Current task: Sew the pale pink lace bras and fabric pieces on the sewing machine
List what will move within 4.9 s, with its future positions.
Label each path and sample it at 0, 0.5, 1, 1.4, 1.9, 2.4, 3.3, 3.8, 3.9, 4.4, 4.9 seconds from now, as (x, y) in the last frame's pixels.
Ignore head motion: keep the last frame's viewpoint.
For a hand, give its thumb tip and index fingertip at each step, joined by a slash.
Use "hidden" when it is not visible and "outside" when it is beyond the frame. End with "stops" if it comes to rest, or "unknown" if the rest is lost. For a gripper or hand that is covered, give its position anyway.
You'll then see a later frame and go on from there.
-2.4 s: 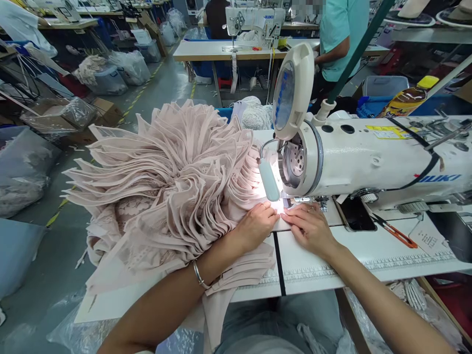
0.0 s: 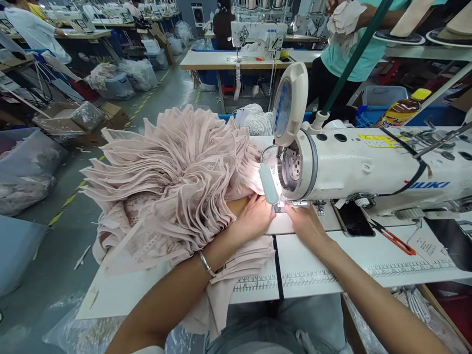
pale pink lace bra piece: (276, 221) (277, 220) (275, 221) (275, 220) (274, 220) (250, 182) hidden hidden hidden hidden hidden
pale pink lace bra piece: hidden hidden hidden hidden hidden (274, 231) (258, 247) (262, 222) (260, 221) (261, 215) (281, 216)
left hand: (274, 212)/(276, 204) (272, 210)/(277, 201) (268, 205)/(272, 204) (269, 204)/(271, 204) (260, 199)/(263, 191) (269, 201)/(276, 203) (265, 263)/(249, 255) (253, 239)/(271, 230) (247, 239)/(266, 227) (254, 229)/(267, 219) (280, 221)/(287, 212)
right hand: (296, 214)/(282, 212) (297, 216)/(280, 207) (295, 217)/(278, 206) (295, 217)/(277, 204) (297, 217)/(277, 203) (286, 211)/(279, 206) (265, 268)/(262, 270) (325, 210)/(323, 204) (334, 209)/(335, 198) (320, 210)/(309, 207) (298, 219)/(297, 223)

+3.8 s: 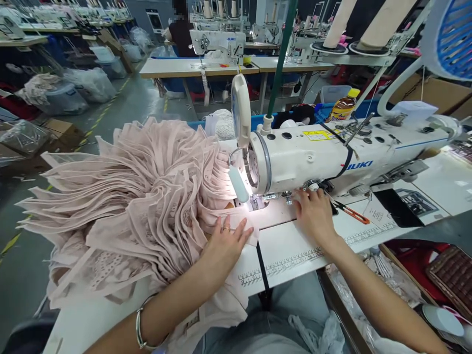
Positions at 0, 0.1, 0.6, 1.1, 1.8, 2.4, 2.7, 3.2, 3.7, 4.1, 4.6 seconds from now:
pale pink lace bra piece: (242, 222) (240, 221) (240, 215) (259, 213) (255, 220) (257, 216) (253, 213) (257, 215) (258, 214) (259, 214) (262, 215)
left hand: (235, 240)/(251, 227) (229, 242)/(247, 226) (234, 230)/(246, 219) (259, 218)/(264, 208) (243, 230)/(254, 219) (249, 227)/(256, 215) (250, 223)/(256, 213) (254, 228)/(261, 216) (256, 224)/(261, 219) (257, 222)/(258, 223) (259, 222)/(262, 214)
right hand: (295, 200)/(293, 195) (302, 197)/(302, 188) (290, 201)/(282, 199) (275, 213)/(275, 216) (277, 228)/(269, 220) (280, 207)/(273, 208) (264, 207)/(265, 211) (266, 211)/(266, 215) (266, 219)/(257, 211) (268, 213)/(256, 208) (276, 212)/(256, 204)

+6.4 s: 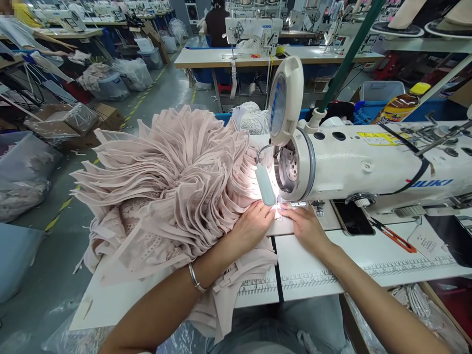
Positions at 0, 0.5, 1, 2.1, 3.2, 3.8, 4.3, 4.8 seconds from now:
left hand: (269, 217)/(272, 215) (274, 220)/(277, 219) (274, 222)/(272, 225) (264, 221)/(274, 222) (271, 213)/(272, 211) (267, 209)/(267, 214) (273, 213)/(276, 206) (272, 211)/(276, 207)
right hand: (296, 217)/(277, 212) (286, 218)/(281, 218) (285, 215)/(283, 223) (292, 221)/(278, 223) (294, 219)/(276, 209) (293, 211)/(280, 205) (297, 215)/(282, 210) (298, 216)/(279, 207)

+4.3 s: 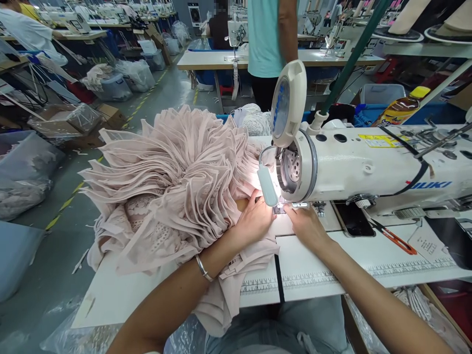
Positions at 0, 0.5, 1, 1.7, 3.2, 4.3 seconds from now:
pale pink lace bra piece: (278, 222) (279, 222) (278, 222) (278, 221) (248, 186) hidden
pale pink lace bra piece: hidden hidden hidden hidden (267, 230) (279, 223)
left hand: (274, 214)/(277, 207) (273, 212)/(277, 207) (273, 212)/(276, 208) (265, 204)/(271, 207) (256, 241)/(259, 247) (263, 221)/(268, 226)
right hand: (298, 215)/(283, 211) (298, 216)/(279, 208) (296, 218)/(279, 209) (297, 219)/(277, 208) (280, 232)/(272, 226) (291, 216)/(289, 216)

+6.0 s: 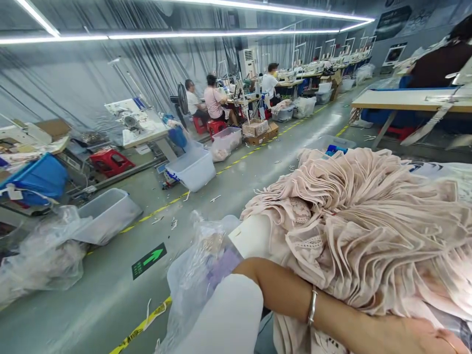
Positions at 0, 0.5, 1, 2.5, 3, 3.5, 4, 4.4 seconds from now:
pale pink lace bra piece: (437, 321) (431, 319) outside outside outside stops
left hand: (394, 338)/(388, 303) (394, 327)/(396, 299) (433, 341)/(435, 347) outside outside outside outside outside

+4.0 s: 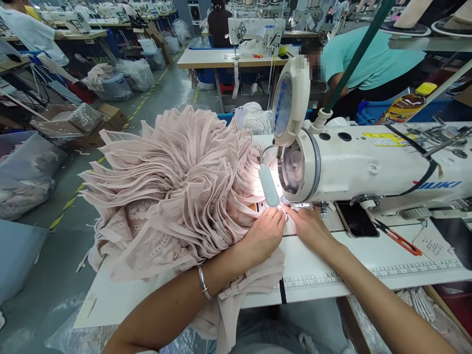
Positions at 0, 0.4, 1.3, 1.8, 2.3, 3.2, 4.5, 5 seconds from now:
left hand: (278, 225)/(284, 216) (278, 222)/(283, 214) (273, 217)/(275, 217) (277, 222)/(275, 223) (275, 222)/(273, 226) (274, 221)/(272, 228) (268, 215)/(277, 213) (269, 206)/(274, 210)
right hand: (294, 216)/(279, 208) (294, 215)/(278, 208) (298, 217)/(280, 212) (287, 221)/(283, 222) (288, 217)/(285, 222) (295, 226)/(280, 224) (297, 219)/(281, 216) (296, 218)/(279, 209)

